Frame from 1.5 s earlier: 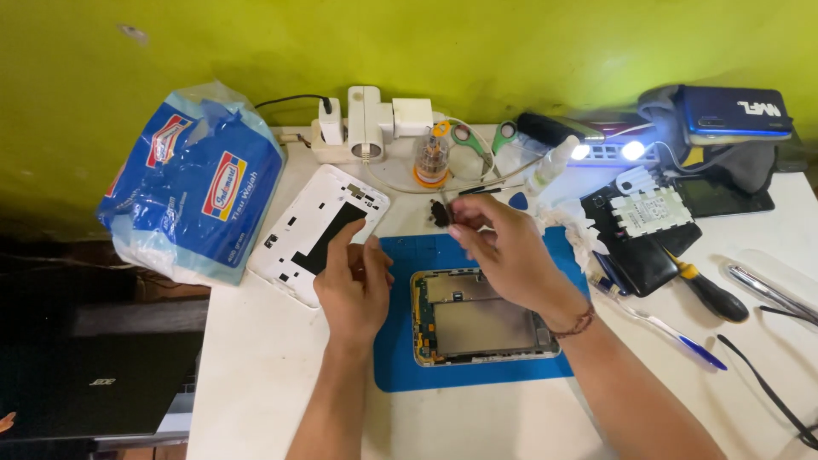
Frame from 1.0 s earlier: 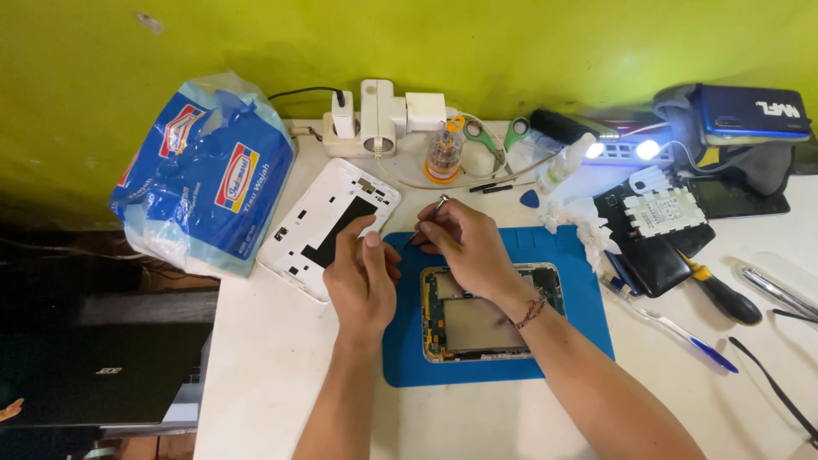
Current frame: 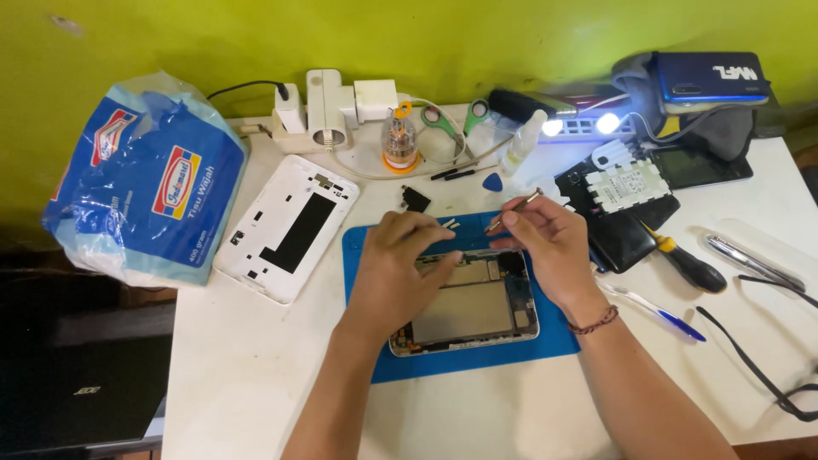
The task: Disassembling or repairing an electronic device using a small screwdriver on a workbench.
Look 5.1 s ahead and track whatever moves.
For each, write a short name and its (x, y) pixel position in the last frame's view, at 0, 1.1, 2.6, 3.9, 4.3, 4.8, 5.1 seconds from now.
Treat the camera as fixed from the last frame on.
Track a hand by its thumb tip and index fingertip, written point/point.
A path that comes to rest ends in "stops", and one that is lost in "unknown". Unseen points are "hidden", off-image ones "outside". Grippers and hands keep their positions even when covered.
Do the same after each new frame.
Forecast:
small metal precision screwdriver: (510, 213) (495, 225) (507, 229) (503, 239) (505, 237) (501, 242) (499, 244)
left hand: (445, 247)/(446, 236) (449, 247)/(453, 247) (467, 280)/(465, 259) (463, 265)/(465, 260) stops
right hand: (507, 215)/(504, 210) (489, 231)/(490, 222) (509, 228)/(497, 224) (499, 239)/(499, 233) (499, 236)/(501, 232) (494, 240)/(496, 235) (494, 242)/(496, 238)

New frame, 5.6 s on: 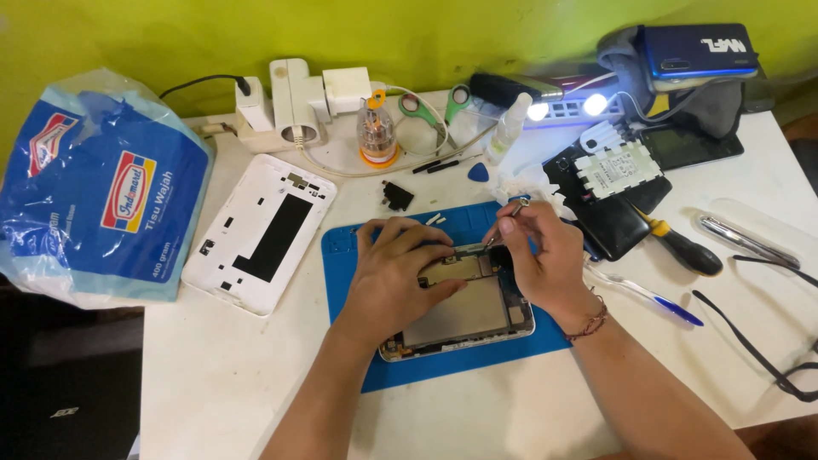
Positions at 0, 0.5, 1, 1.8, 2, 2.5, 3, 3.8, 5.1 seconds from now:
small metal precision screwdriver: (504, 224) (499, 224) (500, 226) (494, 234) (494, 231) (487, 231) (487, 234) (486, 236) (482, 238)
right hand: (510, 217)/(503, 215) (505, 216)/(497, 214) (507, 219)/(499, 215) (487, 231)/(502, 231) (485, 232)/(505, 195) (486, 230)/(487, 205) (483, 236)/(488, 209) (489, 235)/(495, 215) (484, 237)/(486, 215)

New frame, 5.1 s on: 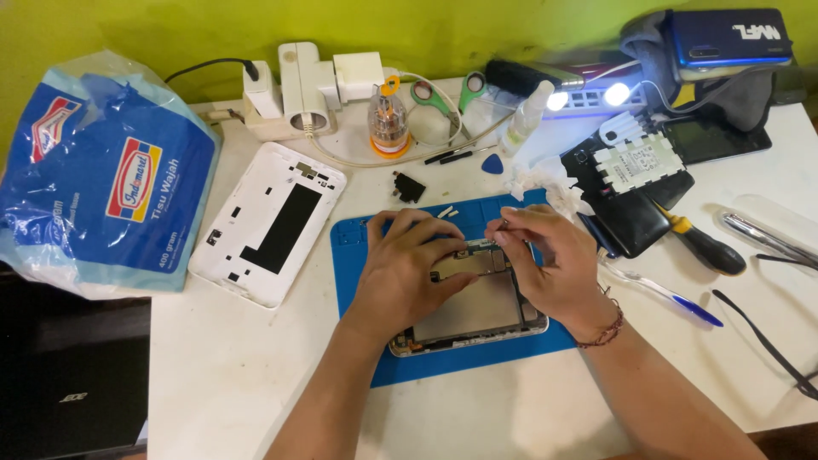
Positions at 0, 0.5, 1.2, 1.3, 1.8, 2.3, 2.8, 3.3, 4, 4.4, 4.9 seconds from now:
right hand: (500, 230)/(502, 207) (505, 224)/(502, 207) (504, 230)/(505, 210) (501, 230)/(507, 209) (504, 224)/(506, 212) (505, 224)/(511, 210) (499, 224)/(496, 205) (513, 219)/(526, 190) (504, 227)/(510, 203) (498, 228)/(503, 205) (503, 227)/(505, 210)

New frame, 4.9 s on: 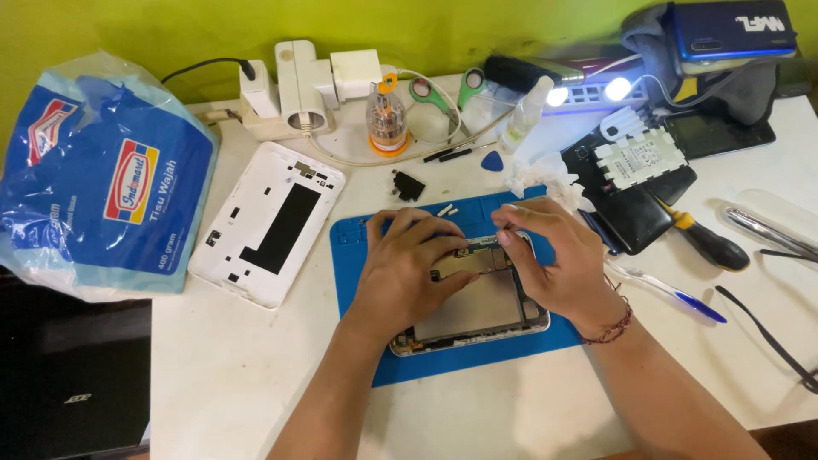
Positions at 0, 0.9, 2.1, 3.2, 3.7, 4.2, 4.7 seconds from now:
small metal precision screwdriver: (502, 230) (512, 228) (385, 224) (487, 222) (488, 222) (485, 226) (534, 225)
left hand: (471, 271)/(464, 247) (363, 204)/(380, 230) (256, 220)/(319, 235) (438, 233)/(436, 232) (435, 230)/(436, 232) (435, 234)/(438, 234) (447, 252)/(443, 228)
right hand: (503, 227)/(505, 209) (522, 219)/(538, 200) (399, 216)/(395, 211) (509, 217)/(501, 213) (510, 218)/(501, 213) (505, 221)/(497, 216) (552, 210)/(538, 218)

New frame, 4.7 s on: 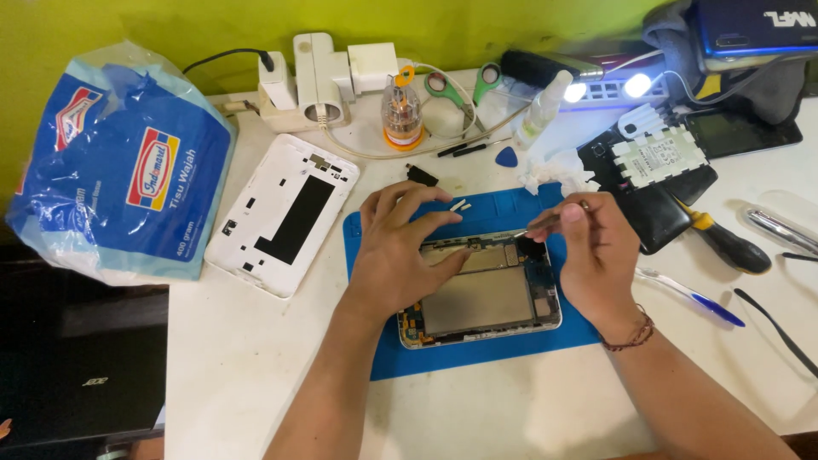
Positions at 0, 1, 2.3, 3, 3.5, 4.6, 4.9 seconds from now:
small metal precision screwdriver: (550, 221) (537, 248) (519, 243) stops
right hand: (569, 206)/(554, 214) (550, 232)/(543, 236) (519, 238)/(515, 223) (520, 240)/(520, 225) (518, 236)/(520, 226) (515, 241)/(513, 235) (513, 242)/(514, 229)

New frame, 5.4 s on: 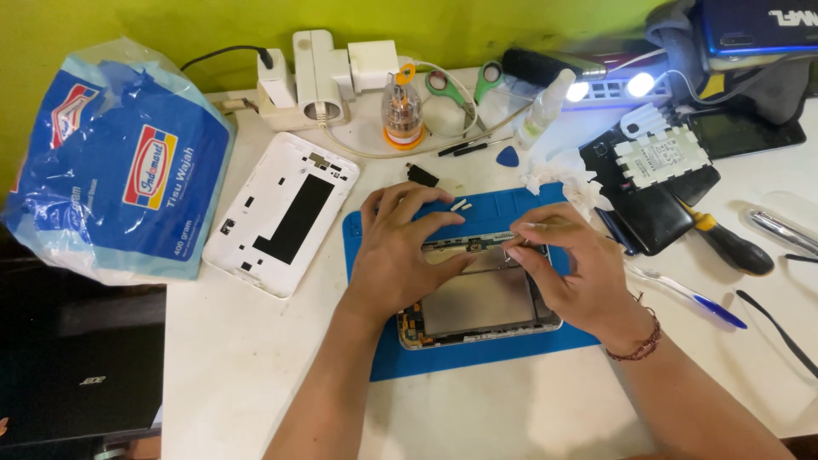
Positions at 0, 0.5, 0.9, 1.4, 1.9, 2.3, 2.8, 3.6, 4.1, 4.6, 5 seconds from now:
small metal precision screwdriver: (518, 241) (519, 246) (558, 217) (551, 233) (543, 236) (455, 237) (399, 214) (421, 218) (509, 234) (504, 243) (499, 243)
left hand: (467, 252)/(459, 222) (465, 230)/(453, 206) (428, 203)/(432, 189) (366, 192)/(386, 194) (268, 201)/(272, 197) (328, 241)/(333, 233) (318, 237)/(323, 228) (324, 242)/(326, 233) (365, 224)/(376, 217) (429, 272)/(428, 238) (430, 265)/(433, 246)
right hand: (517, 243)/(521, 228) (508, 238)/(525, 254) (567, 201)/(568, 179) (569, 204)/(549, 216) (554, 200)/(534, 231) (456, 236)/(447, 233) (405, 209)/(395, 211) (429, 214)/(417, 217) (501, 231)/(495, 231) (497, 247)/(497, 239) (491, 248)/(491, 240)

